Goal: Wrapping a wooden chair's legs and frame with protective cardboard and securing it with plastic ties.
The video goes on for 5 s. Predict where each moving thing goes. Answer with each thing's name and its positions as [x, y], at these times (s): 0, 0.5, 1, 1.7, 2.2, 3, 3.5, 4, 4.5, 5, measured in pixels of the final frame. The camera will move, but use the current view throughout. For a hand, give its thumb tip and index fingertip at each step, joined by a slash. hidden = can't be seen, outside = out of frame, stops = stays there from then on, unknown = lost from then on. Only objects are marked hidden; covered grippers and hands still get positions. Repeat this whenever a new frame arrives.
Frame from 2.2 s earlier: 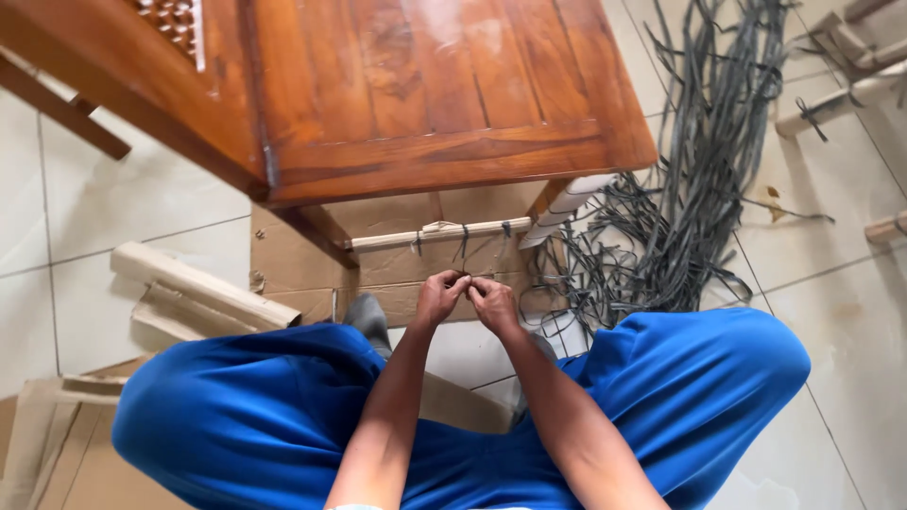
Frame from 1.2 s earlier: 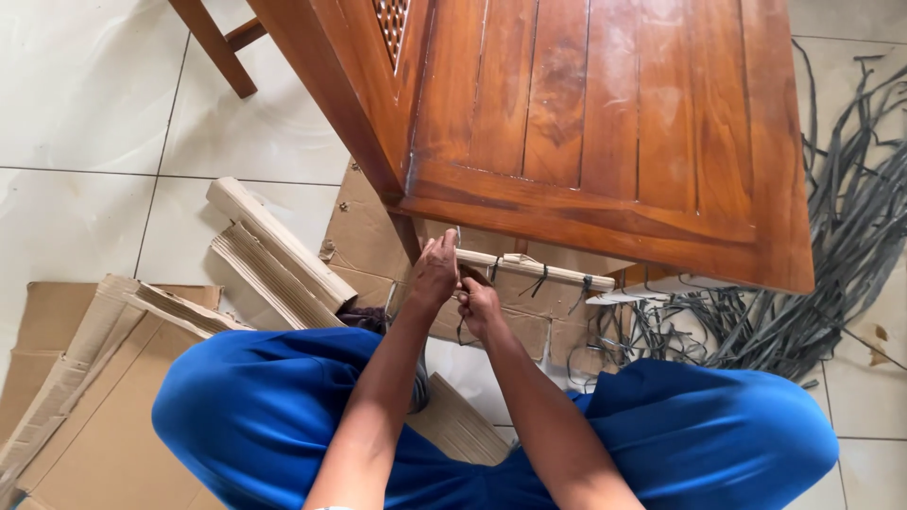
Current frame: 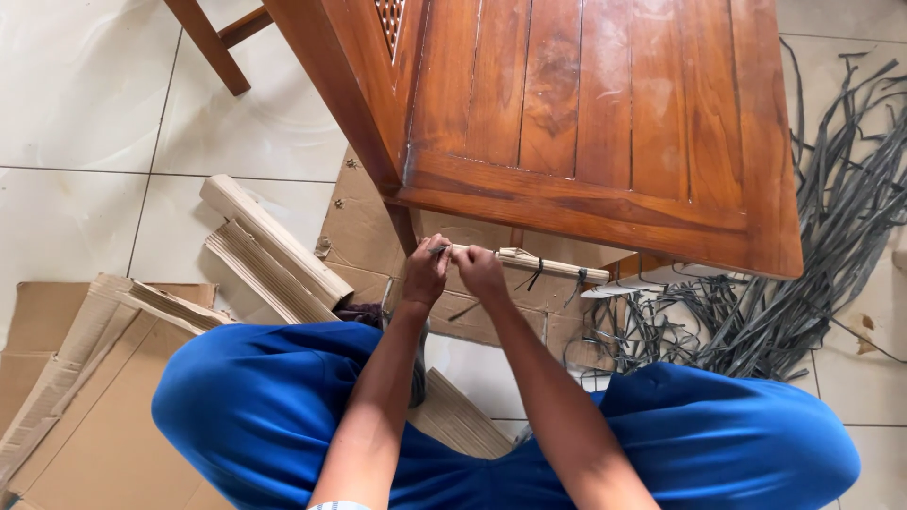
dark plastic tie: [445, 254] [460, 252] [462, 257] [451, 280] [452, 277] [445, 280] [454, 273] [449, 284] [443, 274] [453, 273]
left hand: [452, 248]/[451, 248] [452, 265]/[451, 264] [457, 262]/[455, 260] [455, 273]/[457, 264] [451, 269]/[455, 262] [448, 271]/[446, 264] [449, 281]/[450, 274] [450, 294]/[457, 288] [433, 280]/[436, 282] [453, 272]/[453, 272]
right hand: [456, 254]/[459, 266] [462, 237]/[455, 243] [468, 250]/[466, 261] [454, 283]/[452, 272] [451, 283]/[448, 281] [447, 290]/[440, 297] [467, 273]/[466, 274] [450, 272]/[453, 267] [449, 274]/[448, 265] [454, 274]/[446, 274]

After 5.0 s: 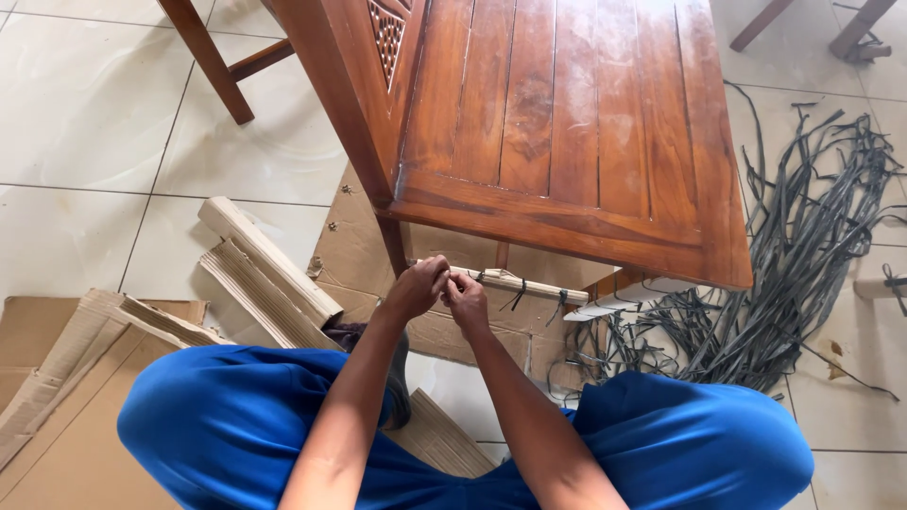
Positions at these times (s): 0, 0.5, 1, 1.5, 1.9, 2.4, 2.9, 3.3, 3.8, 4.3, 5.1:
left hand: [445, 275]/[445, 275] [436, 277]/[440, 274] [438, 278]/[442, 274] [434, 277]/[441, 274] [438, 286]/[435, 281] [437, 267]/[434, 266] [431, 267]/[434, 259] [437, 260]/[435, 260] [438, 266]/[435, 268] stops

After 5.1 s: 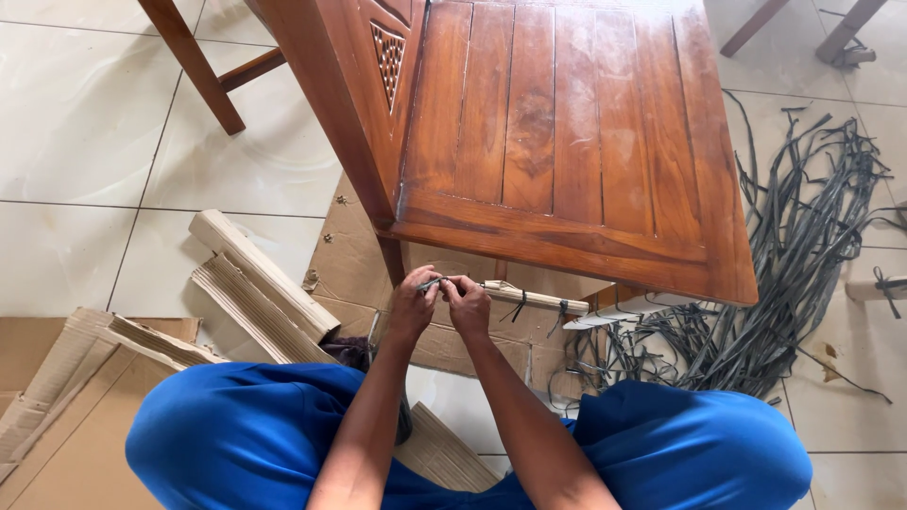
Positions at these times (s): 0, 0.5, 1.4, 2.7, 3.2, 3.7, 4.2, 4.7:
dark plastic tie: [439, 282] [442, 282] [439, 284] [437, 290] [438, 299] stops
left hand: [437, 287]/[441, 283] [435, 286]/[439, 283] [436, 285]/[440, 281] [432, 277]/[433, 277] [431, 272]/[430, 277] [431, 271]/[431, 276] [472, 287]/[466, 279] [534, 362]/[535, 356]
right hand: [445, 283]/[443, 281] [446, 282]/[448, 279] [442, 289]/[439, 284] [439, 292]/[439, 289] [442, 311]/[440, 311] [441, 324]/[439, 328] [470, 349]/[470, 344] [528, 377]/[528, 370]

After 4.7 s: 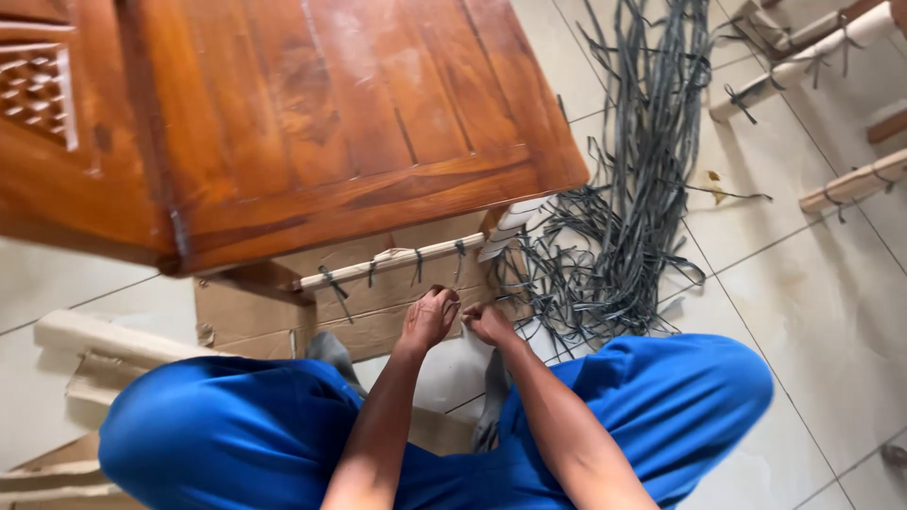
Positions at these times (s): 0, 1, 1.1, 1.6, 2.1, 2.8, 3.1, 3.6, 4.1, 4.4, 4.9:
wooden chair: [298, 142] [298, 142] [298, 142] [298, 142] [298, 142] [290, 136] [256, 96] [219, 73] [240, 60] [255, 55] [310, 83]
flat cardboard sheet: [361, 297] [361, 297] [361, 297] [361, 297] [361, 297] [361, 297] [346, 281] [341, 258] [327, 224] [323, 217] [333, 225]
left hand: [456, 307]/[456, 301] [474, 310]/[476, 291] [472, 312]/[474, 294] [457, 300]/[459, 297] [353, 268]/[354, 280] [124, 218]/[99, 226] [75, 153]/[39, 162] [17, 126]/[3, 131] [90, 141]/[93, 165] [78, 189]/[135, 193] [261, 248]/[236, 225]
right hand: [465, 321]/[463, 315] [579, 255]/[590, 260] [570, 257]/[573, 260] [497, 269]/[496, 268] [433, 295]/[416, 281] [419, 170]/[424, 179] [372, 138]/[383, 146] [344, 98]/[356, 119] [366, 58]/[388, 82] [402, 50]/[416, 68] [480, 29]/[485, 46]

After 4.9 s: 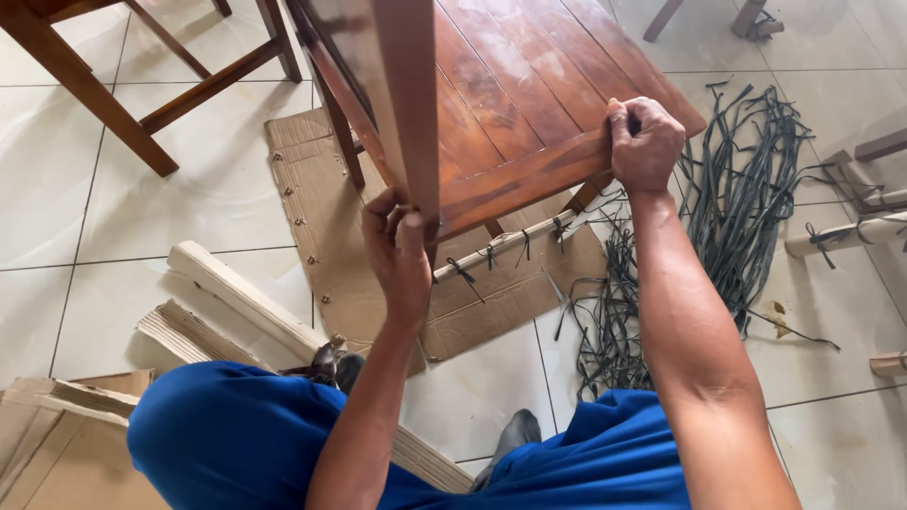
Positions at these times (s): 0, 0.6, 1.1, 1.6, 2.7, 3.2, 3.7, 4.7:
wooden chair: [468, 113] [477, 128] [474, 137] stops
flat cardboard sheet: [425, 234] [397, 258] stops
folded cardboard strip: [252, 302] [252, 302] [252, 302] [245, 310] [415, 310] [460, 321] [441, 286] [438, 296]
left hand: [421, 212]/[402, 193] [439, 250]/[416, 215] [407, 300]/[399, 291] [338, 345]/[326, 337] [501, 395]/[504, 387] [453, 329]/[448, 315] [428, 305]/[431, 298] [439, 315]/[418, 292]
right hand: [613, 103]/[612, 116] [619, 154]/[618, 133] [469, 345]/[467, 336] [434, 373]/[431, 365] [452, 354]/[457, 320] [481, 346]/[471, 338] [441, 321]/[454, 294] [442, 313]/[453, 286]

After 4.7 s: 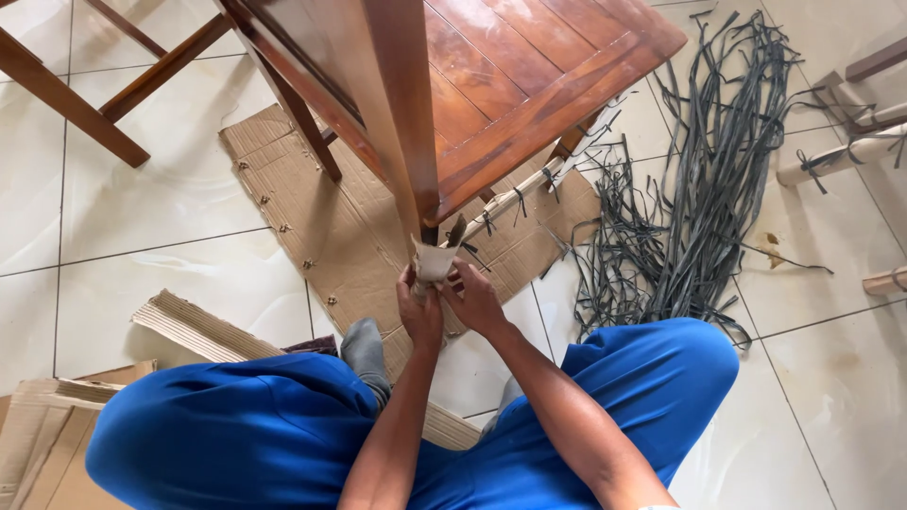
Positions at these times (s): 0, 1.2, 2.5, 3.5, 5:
folded cardboard strip: [432, 269] [427, 264] [438, 260] [438, 260] [450, 250]
dark plastic tie: hidden hidden [618, 272] [551, 276] [502, 238]
left hand: [434, 288]/[412, 266] [465, 320]/[461, 316] [538, 345]/[536, 332] [536, 293]/[539, 293] [489, 273]/[467, 277]
right hand: [438, 286]/[447, 258] [443, 294]/[462, 260] [609, 281]/[616, 272] [554, 274]/[555, 270] [514, 232]/[514, 237]

